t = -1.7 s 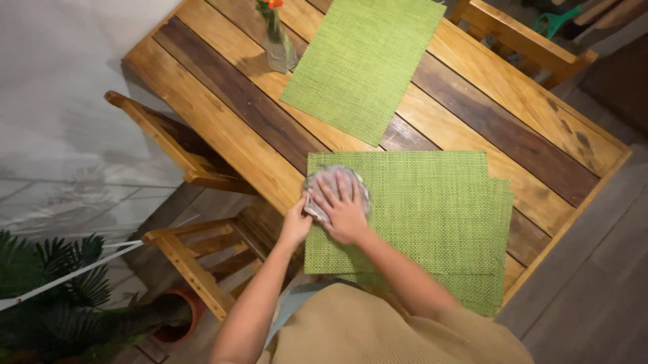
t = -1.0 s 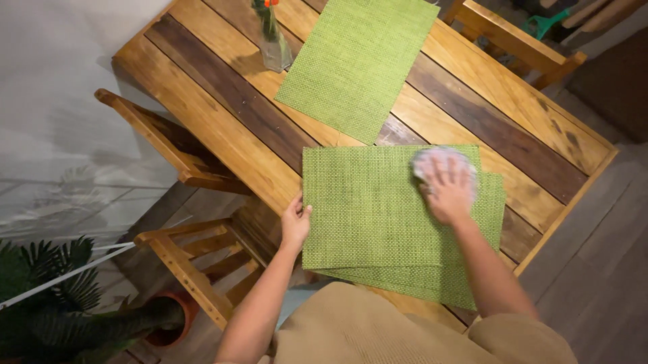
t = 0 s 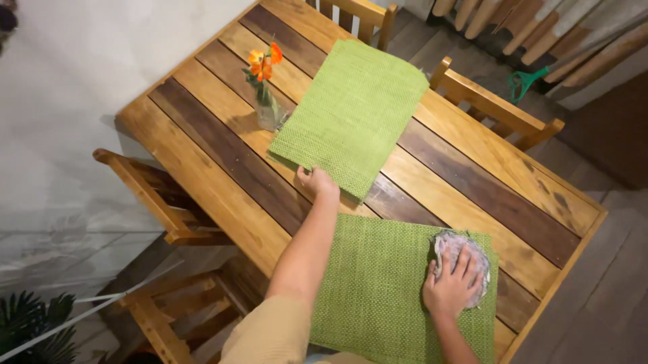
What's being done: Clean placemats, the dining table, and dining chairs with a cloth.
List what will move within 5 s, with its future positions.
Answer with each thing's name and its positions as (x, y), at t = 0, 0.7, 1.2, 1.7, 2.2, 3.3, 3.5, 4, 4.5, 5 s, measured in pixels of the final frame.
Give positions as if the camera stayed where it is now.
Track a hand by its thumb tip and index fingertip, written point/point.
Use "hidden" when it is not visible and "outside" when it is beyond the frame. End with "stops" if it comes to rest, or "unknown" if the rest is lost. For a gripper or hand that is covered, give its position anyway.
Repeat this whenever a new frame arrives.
round grey cleaning cloth: (461, 265) (461, 265) (455, 258) (362, 269) (346, 251) (381, 248) (335, 256) (313, 312) (439, 287) (351, 255)
green woven placemat: (350, 119) (350, 118) (333, 141) stops
green woven placemat: (400, 288) (400, 288) (400, 288) (390, 283) (390, 292) (391, 284) (390, 287) (386, 286) (384, 279) (383, 278)
left hand: (315, 166)/(302, 164) (349, 186)/(329, 163) (311, 281)/(296, 259) (311, 264)/(300, 253) (309, 265)/(300, 238) (308, 259)/(305, 248) (300, 241)/(313, 241) (305, 242)/(304, 238) (304, 245)/(301, 241) (306, 248)/(301, 240)
right hand: (434, 262)/(446, 248) (431, 259)/(447, 243) (425, 247)/(445, 230) (345, 270)/(351, 246) (320, 253)/(323, 232) (356, 245)/(365, 222) (311, 260)/(316, 235) (299, 340)/(284, 313) (407, 284)/(416, 263) (328, 262)/(331, 239)

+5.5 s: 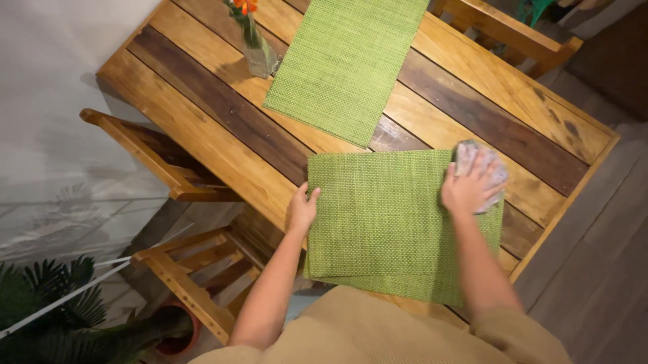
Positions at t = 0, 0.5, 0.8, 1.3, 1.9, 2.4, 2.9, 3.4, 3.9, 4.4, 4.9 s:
round grey cleaning cloth: (480, 176) (414, 237) (496, 242) (502, 252) (532, 228) (342, 219) (326, 163) (379, 151) (436, 154) (384, 188) (379, 200)
green woven placemat: (397, 213) (399, 217) (409, 192) (437, 163) (401, 190) (397, 183) (401, 189) (395, 189) (394, 191) (392, 187) (389, 185)
left hand: (319, 189)/(308, 182) (322, 188)/(317, 179) (333, 154)/(331, 147) (364, 225)/(381, 229) (301, 217)/(308, 207) (316, 227)/(306, 193) (324, 229)/(314, 195) (318, 218)/(306, 195) (316, 218)/(309, 195) (313, 215)/(304, 192) (303, 205)/(305, 192)
right hand: (451, 165)/(470, 150) (393, 243)/(396, 222) (468, 237)/(482, 218) (463, 238)/(483, 220) (522, 232)/(521, 227) (320, 230)/(321, 205) (303, 176)/(296, 153) (363, 162)/(357, 140) (413, 145)/(442, 130) (365, 197)/(365, 172) (359, 200)/(374, 180)

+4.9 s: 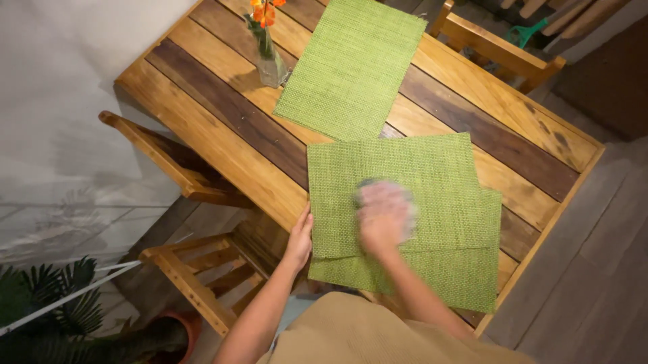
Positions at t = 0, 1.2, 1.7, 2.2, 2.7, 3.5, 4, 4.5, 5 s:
round grey cleaning cloth: (385, 210) (492, 244) (493, 240) (493, 237) (494, 241) (397, 220) (334, 213) (337, 209) (488, 217)
green woven placemat: (395, 195) (445, 13) (365, 80) (359, 77) stops
green woven placemat: (435, 274) (435, 274) (435, 274) (435, 274) (435, 274) (411, 242) (405, 246) (402, 241) (402, 232)
left hand: (311, 215)/(313, 203) outside (319, 128)/(330, 127) (296, 125)/(292, 108) (333, 217)/(318, 197) (339, 234)/(317, 218) (323, 245)/(317, 221) (322, 238)/(315, 219) (323, 226)/(322, 207)
right hand: (365, 211)/(380, 191) (466, 236)/(479, 217) (466, 232)/(479, 212) (461, 230)/(477, 210) (461, 230)/(478, 210) (372, 215)/(387, 198) (316, 218)/(315, 200) (321, 222)/(316, 201) (458, 208)/(484, 189)

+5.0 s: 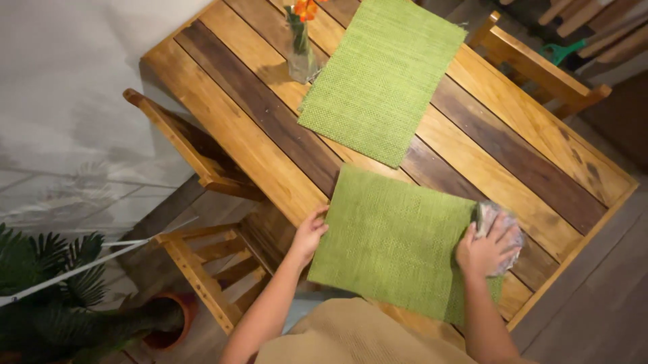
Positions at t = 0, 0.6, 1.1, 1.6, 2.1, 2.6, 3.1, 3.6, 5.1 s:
round grey cleaning cloth: (497, 238) (349, 227) (379, 236) (406, 245) (480, 221) (537, 219) (573, 280) (505, 229) (419, 226)
green woven placemat: (410, 245) (408, 244) (412, 240) (416, 237) (417, 235) (421, 159) (487, 205) (427, 229) (428, 227)
left hand: (328, 227)/(330, 209) (322, 194)/(338, 201) (332, 207)/(330, 196) (333, 219)/(342, 191) (341, 212)/(340, 188) (374, 143)/(384, 129) (398, 232)/(408, 237) (336, 216)/(325, 198) (352, 211)/(345, 203)
right hand: (467, 225)/(495, 209) (329, 242)/(330, 212) (369, 255)/(349, 235) (376, 258)/(378, 230) (446, 224)/(455, 201) (518, 212)/(543, 202) (565, 268)/(558, 245) (480, 236)/(488, 222) (395, 226)/(402, 206)

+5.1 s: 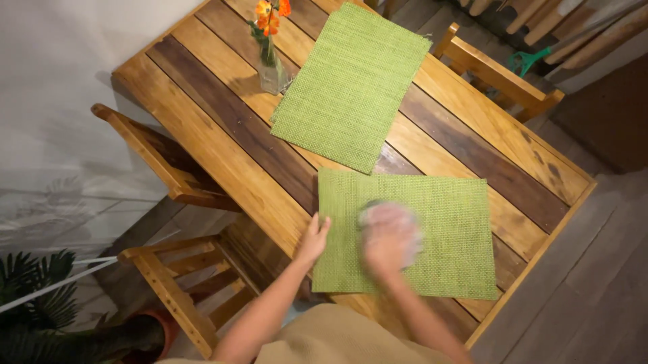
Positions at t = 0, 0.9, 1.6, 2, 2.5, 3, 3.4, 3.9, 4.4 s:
round grey cleaning cloth: (389, 234) (500, 282) (503, 266) (499, 263) (494, 276) stops
green woven placemat: (404, 234) (441, 88) (360, 86) (363, 90) (358, 118) (327, 220) (319, 217) (326, 214) (376, 240)
left hand: (327, 220)/(321, 212) (371, 65)/(387, 48) (328, 145)/(331, 130) (309, 121)/(277, 104) (309, 155)/(299, 129) (255, 193)/(245, 158) (247, 223)/(233, 216) (253, 235)/(240, 219) (260, 248)/(247, 245)
right hand: (370, 233)/(376, 213) (468, 267)/(487, 248) (470, 262)/(488, 242) (466, 262)/(486, 243) (458, 267)/(488, 246) (398, 178)/(419, 164) (392, 183)/(418, 176) (396, 186)/(407, 176) (469, 253)/(474, 248)

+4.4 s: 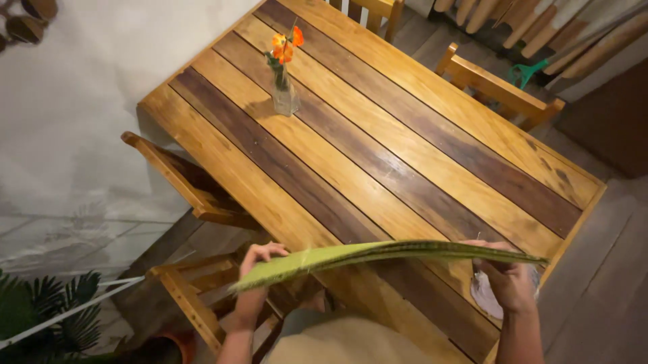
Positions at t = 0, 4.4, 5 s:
round grey cleaning cloth: (498, 288) hidden (300, 181)
green woven placemat: (387, 253) (296, 279) (296, 279)
left hand: (279, 265)/(267, 263) (271, 197)/(252, 190) (225, 166)/(204, 170)

